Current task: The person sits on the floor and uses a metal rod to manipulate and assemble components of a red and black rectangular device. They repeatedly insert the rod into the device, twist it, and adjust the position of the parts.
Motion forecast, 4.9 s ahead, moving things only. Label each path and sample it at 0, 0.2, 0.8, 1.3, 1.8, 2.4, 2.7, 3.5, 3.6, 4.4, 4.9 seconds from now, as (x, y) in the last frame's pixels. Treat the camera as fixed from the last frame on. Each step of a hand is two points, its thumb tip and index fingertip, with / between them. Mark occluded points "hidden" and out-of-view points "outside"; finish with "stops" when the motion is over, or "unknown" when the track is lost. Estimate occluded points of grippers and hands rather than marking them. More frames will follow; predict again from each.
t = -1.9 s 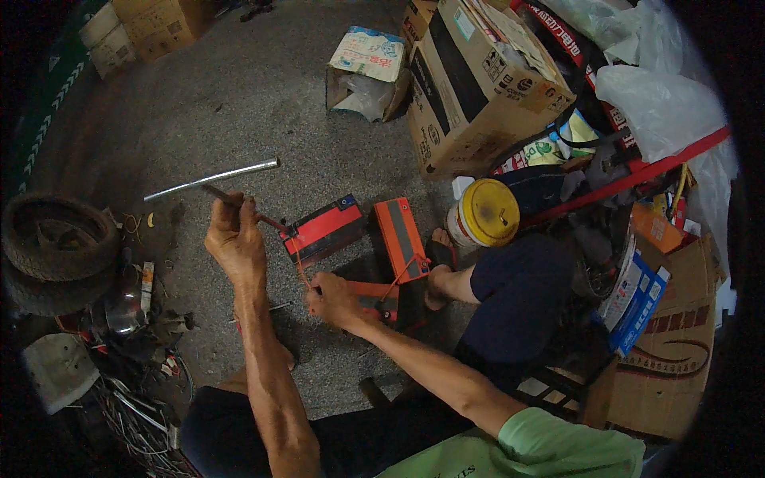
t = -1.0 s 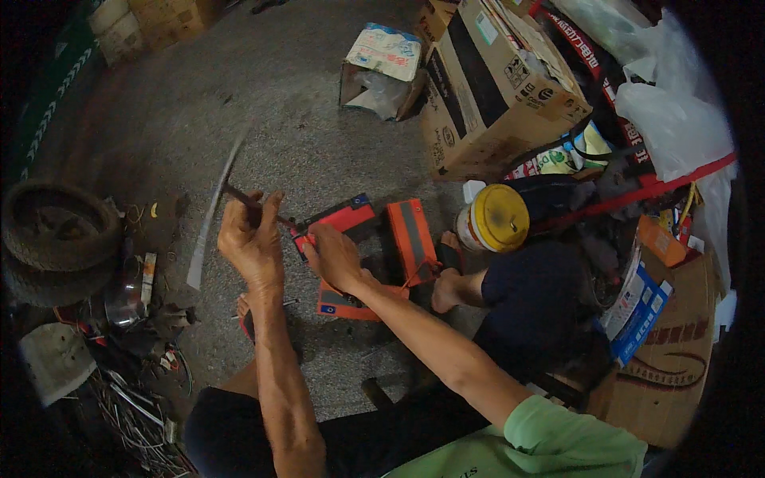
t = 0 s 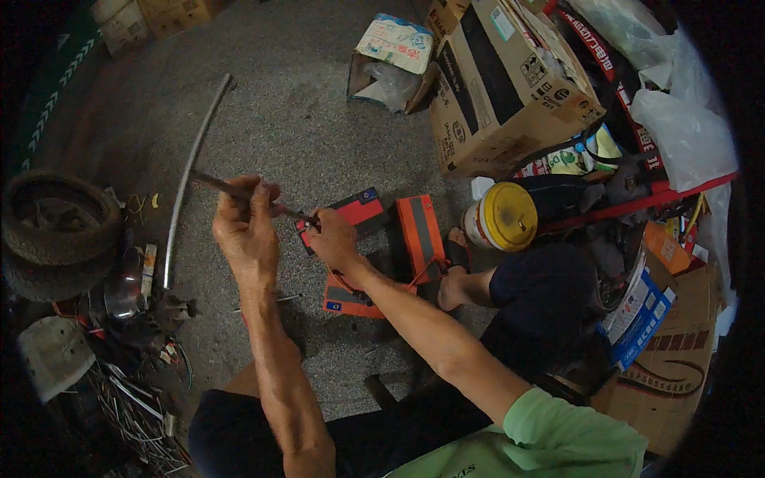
metal T-handle socket wrench: (227, 188) (203, 202) (224, 250) (269, 319) (298, 322) (307, 320) stops
short orange battery cable: (329, 264) (330, 262) (368, 267) (344, 301) (423, 270) (390, 211) (386, 211) (392, 211) (390, 212) (392, 227) (394, 228)
left hand: (259, 186)/(257, 179) (228, 188)/(227, 181) (239, 238)/(243, 234) (267, 296)/(281, 300) (294, 299)/(306, 304) (302, 299)/(311, 302) stops
right hand: (310, 227)/(314, 219) (315, 225)/(321, 218) (358, 231)/(358, 231) (339, 303)/(335, 297) (405, 219)/(405, 212) (368, 190)/(369, 189) (371, 187)/(372, 196) (370, 195)/(371, 193) stops

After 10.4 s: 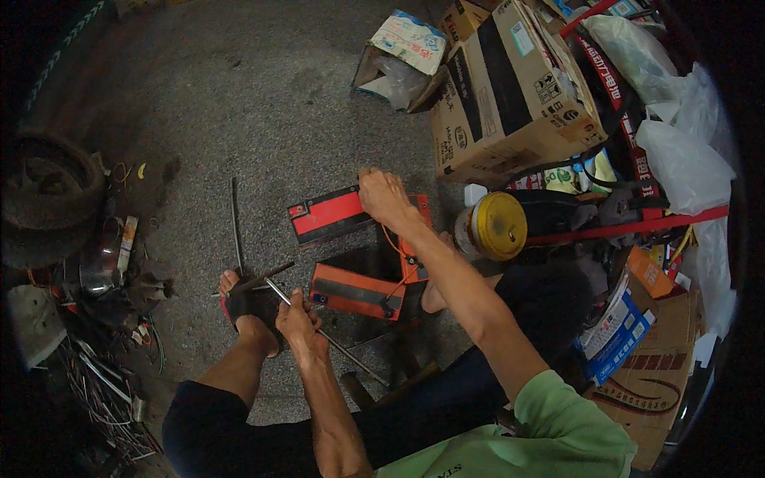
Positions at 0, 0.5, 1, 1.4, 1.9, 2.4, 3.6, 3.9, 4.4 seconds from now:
metal T-handle socket wrench: (296, 312) (296, 313) (298, 312) (294, 312) (444, 291) (532, 213) (498, 162) (501, 167) (505, 169)
short orange battery cable: (386, 233) (386, 233) (389, 234) (386, 238) (386, 238) (378, 228) (376, 245) stops
left hand: (296, 289)/(298, 294) (297, 289)/(298, 296) (297, 289)/(298, 296) (292, 287)/(292, 291) (440, 303)/(444, 299) (357, 203)/(355, 203) (361, 193)/(358, 187) stops
right hand: (365, 186)/(369, 183) (369, 191)/(368, 181) (369, 184)/(375, 182) (414, 233)/(422, 234) (464, 277)/(467, 251) (550, 186)/(546, 205) (493, 166)/(504, 169) (496, 172)/(507, 174) (505, 174)/(516, 176)

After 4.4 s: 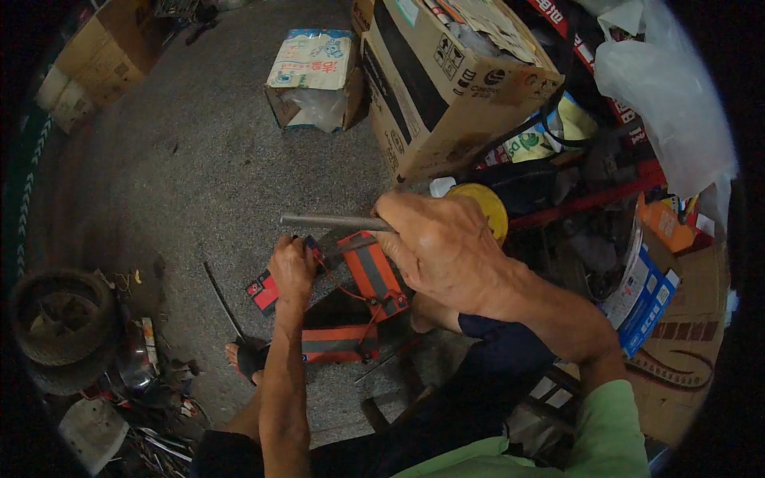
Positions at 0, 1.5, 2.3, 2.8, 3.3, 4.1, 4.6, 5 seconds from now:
metal T-handle socket wrench: (382, 226) (397, 232) (383, 216) (377, 188) (386, 267) (375, 260) (363, 255) (356, 251)
right hand: (386, 232)/(400, 230) (405, 243)/(416, 233) (377, 222)/(394, 219) (377, 190)/(391, 188) (395, 267)/(381, 259) (424, 304)/(414, 289) (396, 283)/(394, 277) (324, 250)/(324, 243)

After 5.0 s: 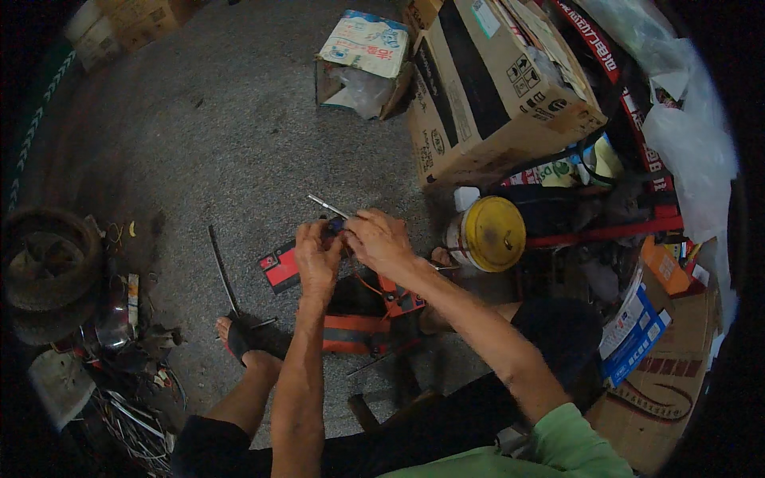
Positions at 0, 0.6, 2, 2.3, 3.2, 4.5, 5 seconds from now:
metal T-handle socket wrench: (385, 241) (396, 244) (394, 240) (397, 240) (402, 246) stops
short orange battery cable: (362, 278) (368, 284) (355, 248) (355, 247) (358, 260) stops
left hand: (337, 236)/(327, 223) (333, 243)/(328, 234) (356, 252)/(351, 241) (355, 253)/(349, 240) (348, 250)/(340, 244) (339, 240)/(332, 245) (344, 240)/(340, 243)
right hand: (352, 234)/(352, 227) (337, 227)/(337, 226) (351, 226)/(353, 219) (346, 224)/(345, 219) (343, 225)/(345, 222) (341, 230)/(344, 220) (338, 222)/(346, 221)

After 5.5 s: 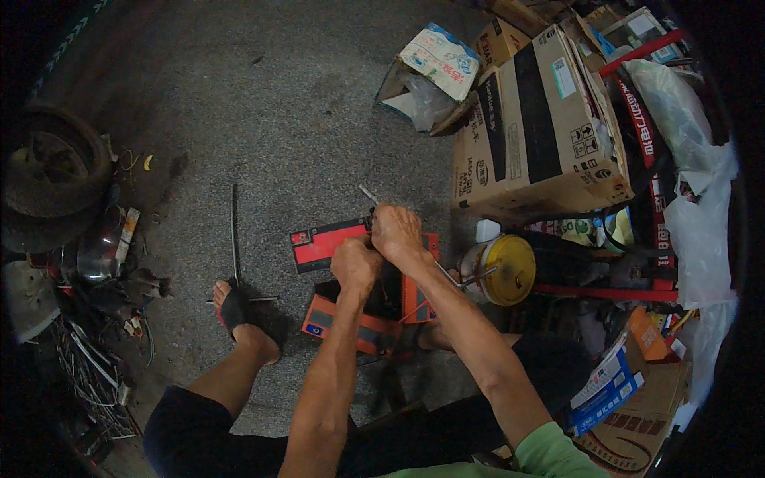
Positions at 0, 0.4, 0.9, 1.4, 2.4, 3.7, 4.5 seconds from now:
short orange battery cable: (380, 263) (385, 263) (394, 275) stops
left hand: (376, 244)/(368, 245) (385, 258)/(376, 263) (388, 255)/(395, 263) (388, 256)/(395, 266) (382, 251)/(385, 253) (382, 241)/(383, 249) (382, 239)/(376, 258)

